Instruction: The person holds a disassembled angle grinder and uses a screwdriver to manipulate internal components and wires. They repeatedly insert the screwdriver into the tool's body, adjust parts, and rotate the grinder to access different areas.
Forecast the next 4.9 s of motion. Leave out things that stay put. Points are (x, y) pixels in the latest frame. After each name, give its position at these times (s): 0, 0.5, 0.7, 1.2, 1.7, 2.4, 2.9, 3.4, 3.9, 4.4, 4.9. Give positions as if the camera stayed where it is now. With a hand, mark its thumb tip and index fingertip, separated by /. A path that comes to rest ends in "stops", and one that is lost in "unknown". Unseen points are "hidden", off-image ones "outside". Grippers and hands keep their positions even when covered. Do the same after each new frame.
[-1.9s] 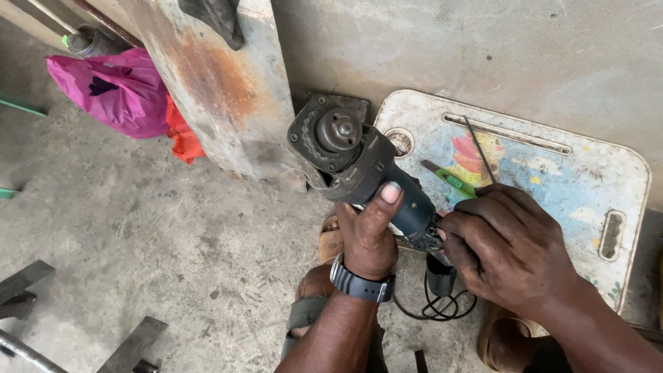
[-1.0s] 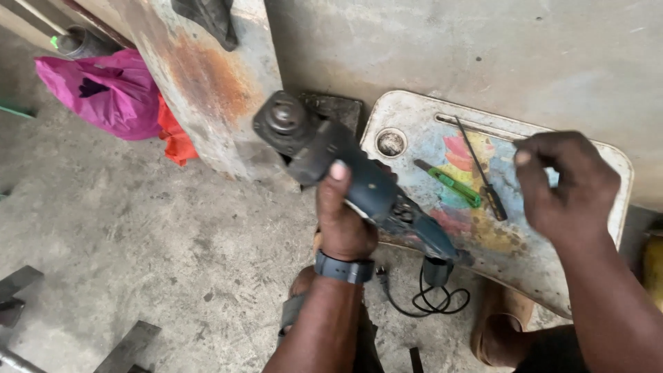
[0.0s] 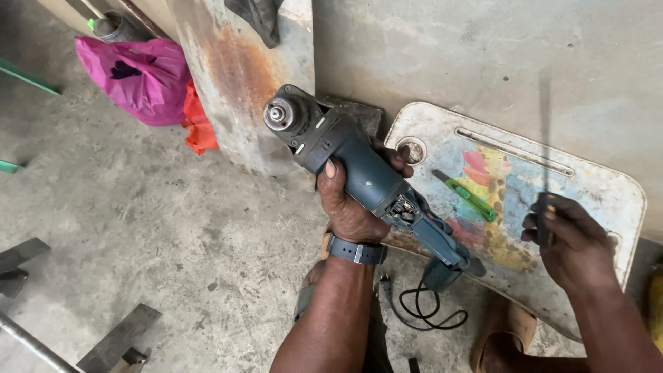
blue-grey angle grinder: (363, 174) (354, 176) (346, 180) (351, 184) (362, 179) (363, 180) (365, 183) (363, 185) (368, 185) (373, 186) (380, 178)
screwdriver with black and yellow handle: (545, 176) (511, 333) (446, 340) (390, 288) (385, 270) (423, 311) (422, 310) (426, 307) (428, 301) (435, 319) (435, 316)
left hand: (334, 166)/(381, 148) (333, 171)/(368, 151) (325, 180)/(365, 156) (339, 195)/(369, 149) (349, 187)/(381, 158) (351, 186)/(374, 147) (354, 190)/(380, 154) (357, 197)/(378, 152) (363, 198)/(384, 159) (378, 203)/(379, 155) (386, 191)/(379, 147)
right hand: (546, 217)/(547, 204) (508, 337)/(493, 300) (458, 344)/(445, 293) (398, 311)/(410, 247) (393, 296)/(409, 237) (433, 325)/(434, 272) (435, 318)/(432, 269) (437, 301)/(414, 281) (430, 284)/(433, 264) (430, 270)/(439, 226) (434, 261)/(438, 221)

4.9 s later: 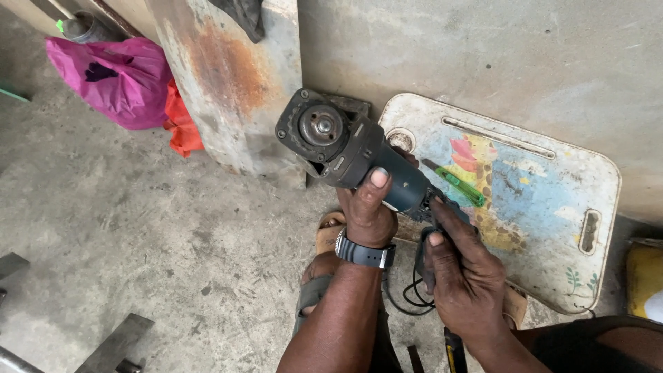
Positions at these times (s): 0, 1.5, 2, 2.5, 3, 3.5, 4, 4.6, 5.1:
blue-grey angle grinder: (377, 164) (392, 158) (396, 158) (395, 159) (397, 164) (400, 171) (398, 167) (398, 167) (404, 164)
screwdriver with black and yellow handle: (443, 290) (460, 205) (554, 220) (509, 212) hidden hidden hidden hidden hidden
left hand: (385, 176)/(374, 133) (402, 144)/(395, 130) (412, 144)/(405, 134) (407, 142)/(398, 130) (387, 141)/(394, 126) (381, 140)/(409, 144) (388, 139)/(407, 137) (386, 143)/(406, 141) (406, 148)/(397, 123)
right hand: (434, 243)/(436, 203) (440, 191)/(436, 186) (440, 205)/(447, 189) (444, 196)/(447, 191) (462, 203)/(454, 194) (459, 219)/(445, 207) (458, 218)/(434, 204) (446, 208)/(442, 201) (448, 202)/(444, 205)

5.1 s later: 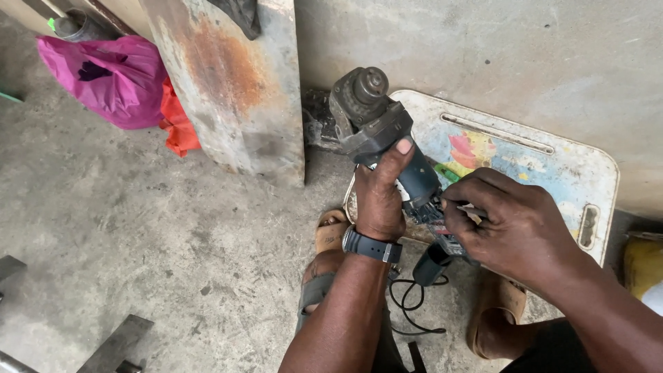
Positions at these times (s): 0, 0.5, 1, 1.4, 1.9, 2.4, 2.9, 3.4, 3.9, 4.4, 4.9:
blue-grey angle grinder: (404, 161) (397, 166) (388, 166) (388, 170) (386, 165) (388, 162) (389, 162) (392, 162) (391, 165) (394, 165) (398, 159)
screwdriver with black and yellow handle: hidden (549, 279) (564, 286) (576, 292) (591, 299) (516, 307) (511, 300) (509, 295) (501, 295) (546, 275) (477, 257)
left hand: (406, 145)/(397, 120) (386, 140)/(401, 129) (367, 137)/(397, 135) (364, 139)/(408, 147) (368, 139)/(393, 132) (373, 144)/(392, 133) (377, 145)/(396, 131) (378, 146)/(399, 133) (375, 146)/(398, 134) (379, 144)/(396, 132) (401, 146)/(393, 120)
right hand: (449, 199)/(445, 202) (542, 172)/(526, 178) (497, 355)/(500, 312) (525, 369)/(519, 343) (648, 334)/(585, 287) (497, 296)/(484, 259) (492, 284)/(479, 253) (493, 281)/(475, 252) (486, 278)/(467, 251) (519, 255)/(514, 232) (448, 205)/(446, 199)

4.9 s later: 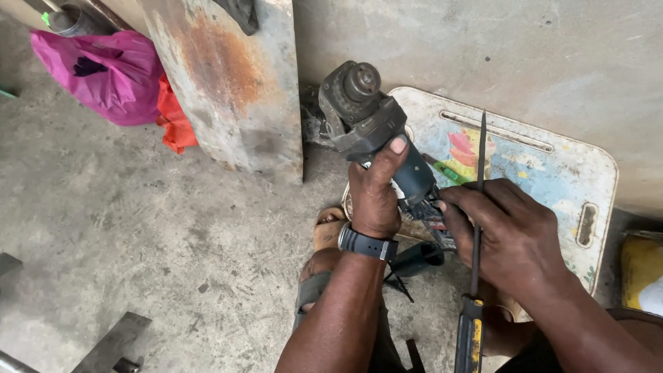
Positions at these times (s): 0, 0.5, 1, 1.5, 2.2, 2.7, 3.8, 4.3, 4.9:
blue-grey angle grinder: (398, 155) (402, 158) (394, 161) (395, 162) (393, 163) (394, 163) (396, 162) (403, 172) (423, 172)
screwdriver with black and yellow handle: (477, 254) (470, 244) (522, 280) (513, 284) (521, 285) (521, 285) (578, 267) (530, 204) (521, 191)
left hand: (401, 143)/(393, 116) (407, 145)/(398, 118) (378, 136)/(398, 128) (379, 139)/(400, 127) (377, 138)/(398, 127) (378, 138)/(399, 127) (381, 138)/(397, 126) (402, 142)/(408, 148) (426, 141)/(418, 140)
right hand: (447, 202)/(445, 195) (452, 202)/(449, 201) (511, 279)/(488, 246) (500, 275)/(478, 249) (507, 278)/(481, 249) (506, 277)/(481, 246) (551, 245)/(516, 230) (507, 186)/(507, 171) (508, 189)/(504, 172)

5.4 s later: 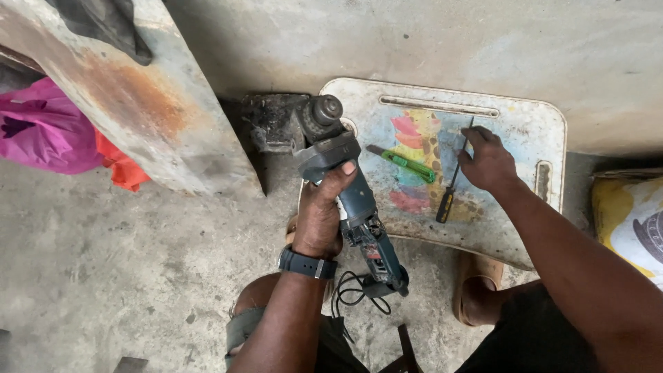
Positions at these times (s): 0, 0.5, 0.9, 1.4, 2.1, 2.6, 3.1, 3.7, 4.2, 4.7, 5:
blue-grey angle grinder: (352, 191) (374, 215) (378, 227) (371, 220) (369, 214) (363, 201) (365, 188) (341, 194) (328, 187) (324, 186) (312, 187)
left hand: (352, 160)/(345, 149) (377, 180)/(373, 170) (391, 202)/(381, 193) (386, 196)/(373, 185) (383, 189)/(368, 178) (358, 181)/(360, 177) (341, 194)/(351, 191) (348, 188)/(333, 167) (348, 189)/(319, 181) (342, 191)/(312, 182) (330, 193)/(299, 182)
right hand: (463, 149)/(465, 128) (422, 212)/(400, 190) (417, 268)/(415, 256) (407, 254)/(405, 251) (409, 243)/(404, 246) (393, 251)/(402, 206) (426, 245)/(418, 220) (429, 217)/(412, 191) (381, 226)/(383, 216) (389, 230)/(389, 225) (388, 237)/(381, 229)

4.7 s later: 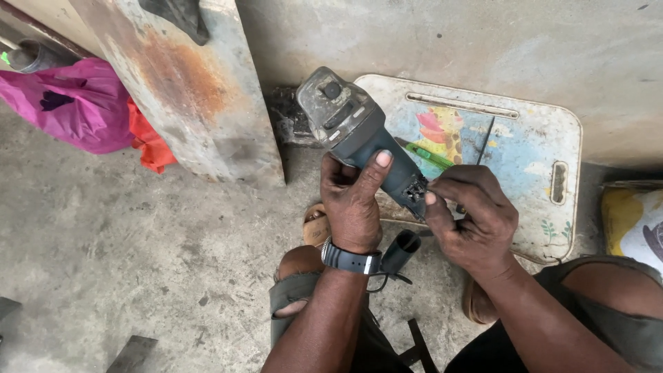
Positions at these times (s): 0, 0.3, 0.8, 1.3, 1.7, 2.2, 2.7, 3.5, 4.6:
blue-grey angle grinder: (372, 148) (363, 147) (349, 143) (345, 144) (349, 150) (356, 154) (372, 162) (382, 171) (378, 154)
left hand: (390, 151)/(359, 146) (380, 151)/(349, 144) (361, 145)/(330, 133) (350, 151)/(323, 128) (347, 157)/(328, 130) (355, 159)/(336, 137) (358, 150)/(349, 138) (366, 148)/(365, 138) (396, 168)/(366, 151)
right hand: (429, 191)/(430, 186) (428, 197)/(423, 188) (416, 192)/(417, 181) (458, 205)/(450, 198) (469, 199)/(455, 195) (476, 193)/(492, 192) (483, 200)/(489, 186) (487, 199)/(485, 184) (432, 214)/(434, 201)

